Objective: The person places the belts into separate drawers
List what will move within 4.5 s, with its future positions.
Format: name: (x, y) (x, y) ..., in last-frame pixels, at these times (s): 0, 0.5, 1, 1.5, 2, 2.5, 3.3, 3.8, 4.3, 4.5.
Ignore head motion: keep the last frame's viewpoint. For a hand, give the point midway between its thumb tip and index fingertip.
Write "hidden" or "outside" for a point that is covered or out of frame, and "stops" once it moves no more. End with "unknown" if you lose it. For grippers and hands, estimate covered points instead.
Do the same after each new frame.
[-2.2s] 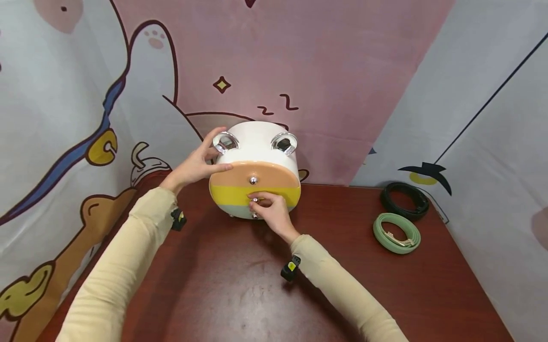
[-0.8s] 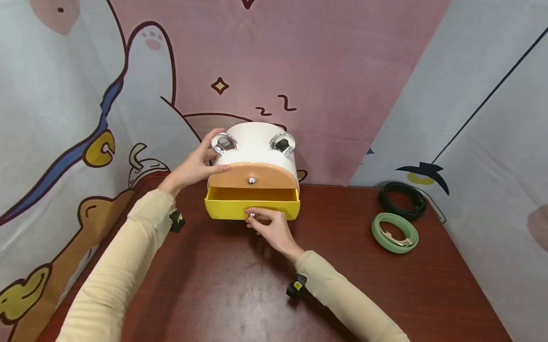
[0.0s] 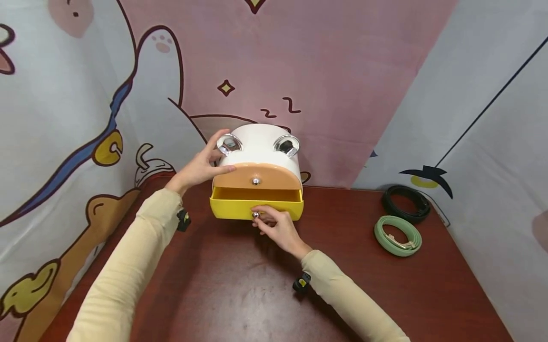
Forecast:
yellow drawer: (257, 205) (255, 208) (255, 211) (254, 214) (254, 216) stops
right hand: (259, 217) (257, 224) (256, 227) (256, 232) (256, 236) (257, 239) (255, 243) (267, 244) (292, 247) (304, 244)

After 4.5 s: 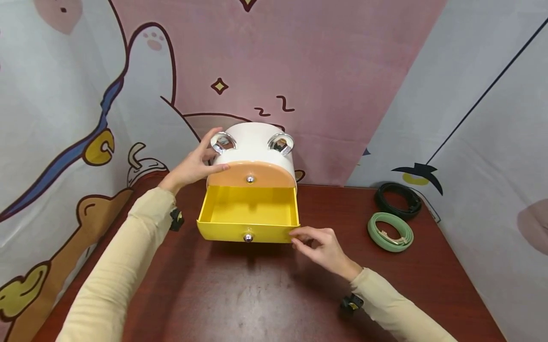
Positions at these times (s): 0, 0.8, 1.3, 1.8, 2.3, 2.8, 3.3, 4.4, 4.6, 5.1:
coiled green belt: (390, 232) (390, 232) (390, 232) (390, 232) (390, 232) (390, 232) (390, 235) (372, 233) (369, 233) (360, 233)
right hand: (298, 242) (332, 225) (346, 218) (368, 217) (386, 219) (401, 222) (410, 227) (393, 227) (390, 225) (380, 223)

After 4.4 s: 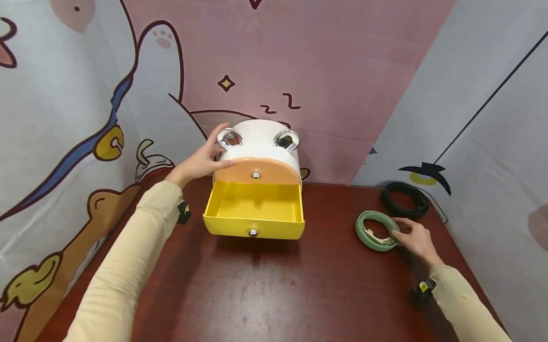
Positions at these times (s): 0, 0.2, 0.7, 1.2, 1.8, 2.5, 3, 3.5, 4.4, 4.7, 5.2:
coiled green belt: (378, 231) (374, 230) (366, 231) (359, 226) (354, 217) (349, 209) (343, 201) (334, 193) (305, 198) (296, 199) (283, 199)
right hand: (399, 226) (396, 225) (385, 222) (382, 217) (375, 207) (369, 198) (365, 189) (357, 181) (326, 185) (317, 187) (305, 187)

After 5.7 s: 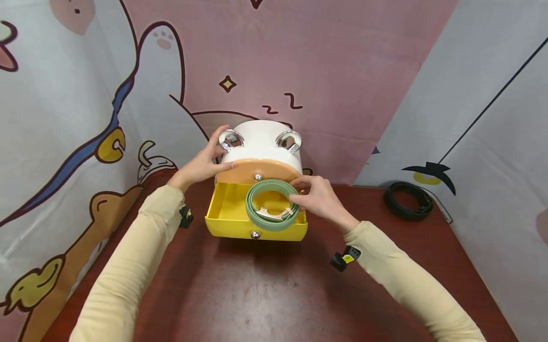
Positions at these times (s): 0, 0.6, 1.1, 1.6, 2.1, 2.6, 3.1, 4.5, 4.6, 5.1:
coiled green belt: (272, 204) (265, 208) (263, 205) (264, 204) (261, 203) stops
right hand: (295, 193) (288, 194) (284, 195) (285, 195) (282, 196) (281, 197) (282, 198) (280, 197) (280, 196) (276, 200)

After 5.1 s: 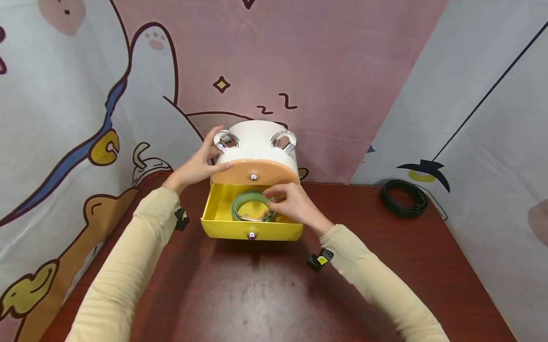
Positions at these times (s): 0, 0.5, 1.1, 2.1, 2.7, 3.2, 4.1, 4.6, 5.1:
yellow drawer: (253, 224) (253, 224) (253, 224) (253, 224) (253, 224) (251, 224) (252, 223) (252, 216) (252, 213)
right hand: (272, 200) (265, 206) (258, 219) (260, 238) (261, 242) (260, 239) (256, 235) (255, 227) (255, 222)

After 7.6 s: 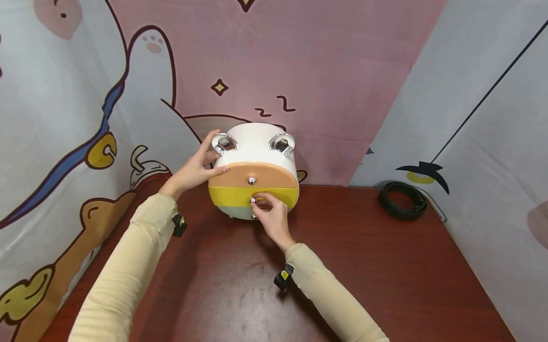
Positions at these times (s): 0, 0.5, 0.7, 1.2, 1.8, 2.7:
right hand: (257, 201) (259, 199) (259, 200) (260, 199) (261, 203) (264, 215)

